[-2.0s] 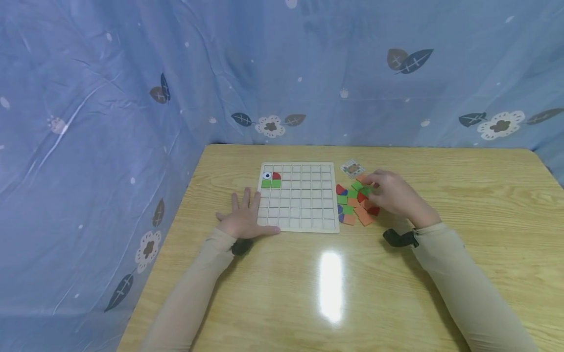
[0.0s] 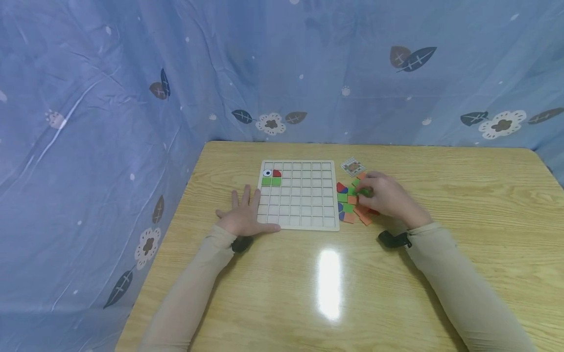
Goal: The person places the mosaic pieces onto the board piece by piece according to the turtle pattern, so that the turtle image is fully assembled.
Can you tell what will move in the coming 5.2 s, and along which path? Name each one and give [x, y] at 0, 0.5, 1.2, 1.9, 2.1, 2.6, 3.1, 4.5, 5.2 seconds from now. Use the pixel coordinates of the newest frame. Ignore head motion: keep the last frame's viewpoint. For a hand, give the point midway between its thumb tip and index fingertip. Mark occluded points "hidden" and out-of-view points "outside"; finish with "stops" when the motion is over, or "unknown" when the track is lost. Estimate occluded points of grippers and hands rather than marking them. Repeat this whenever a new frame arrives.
green square tile: [367, 193] [342, 195] [292, 189] [272, 187] [272, 187] [275, 189] stops
right hand: [360, 197] [335, 199] [288, 193] [267, 194] [268, 193] [272, 193] [274, 193] [323, 191] [365, 188]

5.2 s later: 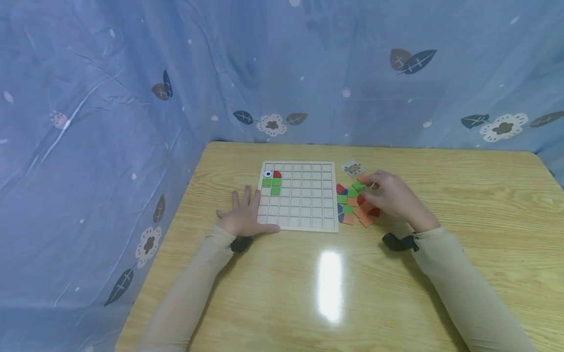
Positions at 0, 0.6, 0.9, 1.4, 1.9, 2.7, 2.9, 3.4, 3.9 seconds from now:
red quarter-circle tile: [360, 199] [361, 198] [365, 196] [365, 196] [363, 195] [304, 194] [291, 194] [273, 196] [275, 196]
right hand: [364, 190] [361, 200] [364, 199] [364, 199] [361, 197] [299, 198] [287, 199] [272, 202] [274, 202]

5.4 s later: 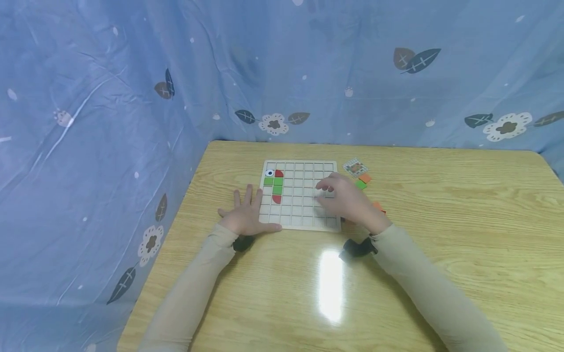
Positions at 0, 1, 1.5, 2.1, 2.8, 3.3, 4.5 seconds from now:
orange square tile: [366, 178] [366, 180] [368, 183] [371, 188] [350, 190] [311, 187] [288, 189]
right hand: [320, 194] [366, 183] [366, 185] [369, 192] [345, 195] [308, 193] [287, 195]

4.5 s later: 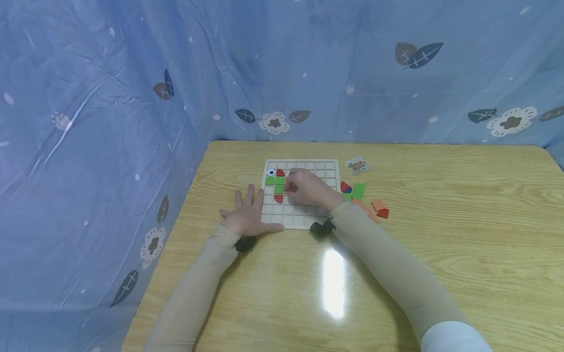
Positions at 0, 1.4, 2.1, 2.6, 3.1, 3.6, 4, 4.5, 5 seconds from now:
orange square tile: [366, 209] hidden hidden [365, 210] [365, 208] [360, 208] [348, 206] [325, 202] [297, 196]
right hand: [289, 195] [344, 197] [363, 207] [365, 215] [366, 215] [358, 214] [347, 213] [324, 210] [296, 202]

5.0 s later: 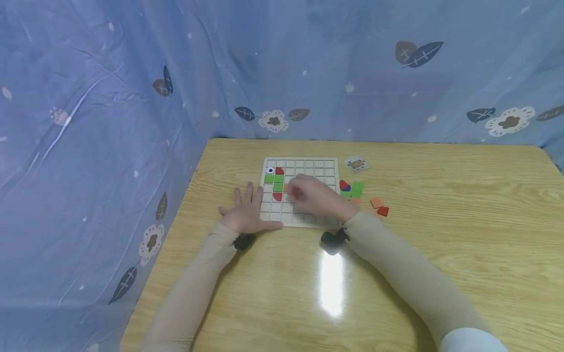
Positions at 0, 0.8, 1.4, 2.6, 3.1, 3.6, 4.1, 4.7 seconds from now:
right hand: [295, 201] [288, 200] [287, 202] [351, 197] [373, 201] [375, 205] stops

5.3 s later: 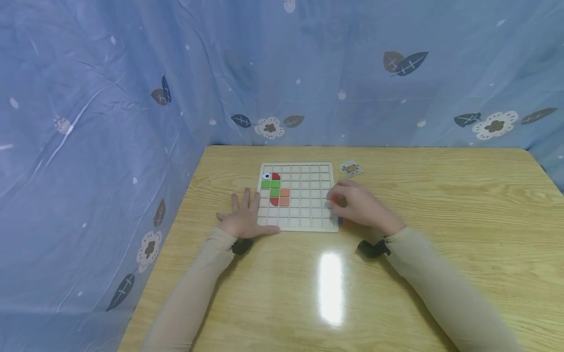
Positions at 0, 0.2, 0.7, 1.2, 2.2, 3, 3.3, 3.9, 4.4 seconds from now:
orange square tile: [337, 198] [324, 195] [300, 188] [295, 189] stops
right hand: [332, 205] [319, 200] [296, 193] [291, 194] [302, 195] [344, 190] [351, 190] [355, 196] [359, 193]

